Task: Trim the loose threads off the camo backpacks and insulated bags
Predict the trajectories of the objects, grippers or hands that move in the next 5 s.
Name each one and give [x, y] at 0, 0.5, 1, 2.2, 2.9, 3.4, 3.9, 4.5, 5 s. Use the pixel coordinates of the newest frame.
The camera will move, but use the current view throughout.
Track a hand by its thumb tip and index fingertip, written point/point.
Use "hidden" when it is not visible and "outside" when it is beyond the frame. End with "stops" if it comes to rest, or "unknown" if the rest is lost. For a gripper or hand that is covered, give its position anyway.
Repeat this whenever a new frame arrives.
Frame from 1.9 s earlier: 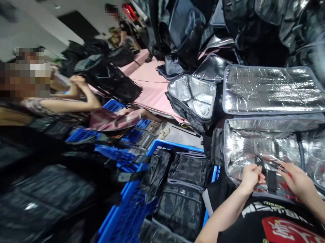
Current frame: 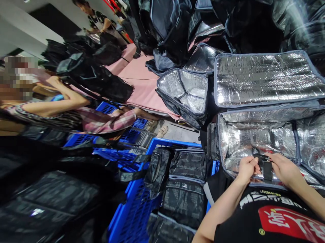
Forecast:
red-handled thread snips: [264, 157] [265, 157] [273, 164] hidden [303, 142] [308, 145] [316, 145] [308, 148] [303, 148]
open camo backpack with silver lining: [269, 124] [269, 124] [268, 124] [271, 135] [277, 139] [277, 141] stops
left hand: [260, 154]/[257, 167] [260, 155]/[258, 167] [257, 161]/[259, 156] [274, 126]/[273, 132] [280, 127]/[280, 134] [283, 128]/[282, 137] stops
right hand: [272, 161]/[264, 155] [272, 160]/[266, 155] [268, 166]/[266, 162] unknown

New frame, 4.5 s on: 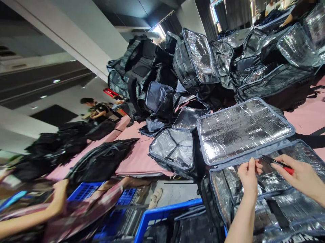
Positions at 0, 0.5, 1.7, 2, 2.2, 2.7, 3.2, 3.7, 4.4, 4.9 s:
red-handled thread snips: [279, 164] [275, 166] [255, 170] [257, 168] [270, 149] [263, 138] [262, 138] [260, 134] [263, 132] [264, 132]
open camo backpack with silver lining: [256, 167] [256, 166] [256, 168] [257, 168] [255, 167] [254, 164] [254, 163] [254, 162] [257, 160] [258, 159]
left hand: [253, 156]/[261, 164] [253, 156]/[260, 162] [256, 164]/[257, 169] [256, 161]/[257, 170] [251, 153]/[258, 160] [246, 152]/[247, 150] [242, 147]/[244, 149] [239, 146]/[240, 145] [244, 143]/[244, 143] [273, 159]/[269, 162]
right hand: [275, 167]/[274, 162] [272, 167]/[269, 162] [253, 172]/[253, 169] [254, 170]/[254, 166] [269, 153]/[267, 147] [260, 141]/[261, 143] [257, 139]/[260, 143] [258, 134]/[256, 137] [258, 134]/[263, 137] [259, 133]/[262, 136]

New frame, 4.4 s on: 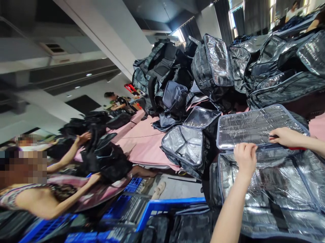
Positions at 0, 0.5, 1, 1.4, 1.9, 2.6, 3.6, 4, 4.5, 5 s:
red-handled thread snips: [275, 138] [275, 137] [275, 138] [284, 135] [285, 136] [268, 139] [259, 143] [259, 140] [263, 140] [268, 140]
left hand: [254, 146]/[254, 146] [283, 166]/[279, 168] [250, 143]/[251, 145] [250, 143]/[252, 145] [250, 143]/[252, 146] [243, 146]/[243, 146] [239, 144]/[242, 146] [251, 148]/[250, 149] [252, 149]/[253, 151] [253, 146]/[258, 156]
right hand: [269, 139]/[274, 142] [270, 138]/[274, 141] [271, 139]/[271, 140] [269, 139]/[266, 138] [272, 139]/[266, 142] [263, 140]/[263, 142] [253, 147]/[251, 142] [256, 141]/[257, 143] [269, 139]/[263, 140] [269, 140]/[267, 139]

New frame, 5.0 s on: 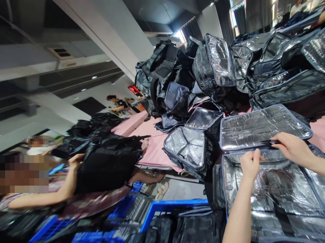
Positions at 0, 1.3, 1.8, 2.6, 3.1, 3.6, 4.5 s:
red-handled thread snips: [273, 142] [292, 156] [295, 152] [282, 151] [283, 152] [285, 148] [275, 153]
left hand: [257, 148]/[263, 159] [260, 145]/[265, 152] [264, 142]/[267, 143] [263, 141]/[267, 143] [263, 142]/[266, 144] [265, 151]/[262, 154] [253, 150]/[259, 150]
right hand: [274, 142]/[272, 141] [290, 145]/[288, 144] [287, 149]/[289, 150] [278, 150]/[281, 151] [277, 151]/[280, 151] [280, 149]/[282, 149] [272, 153]/[275, 152]

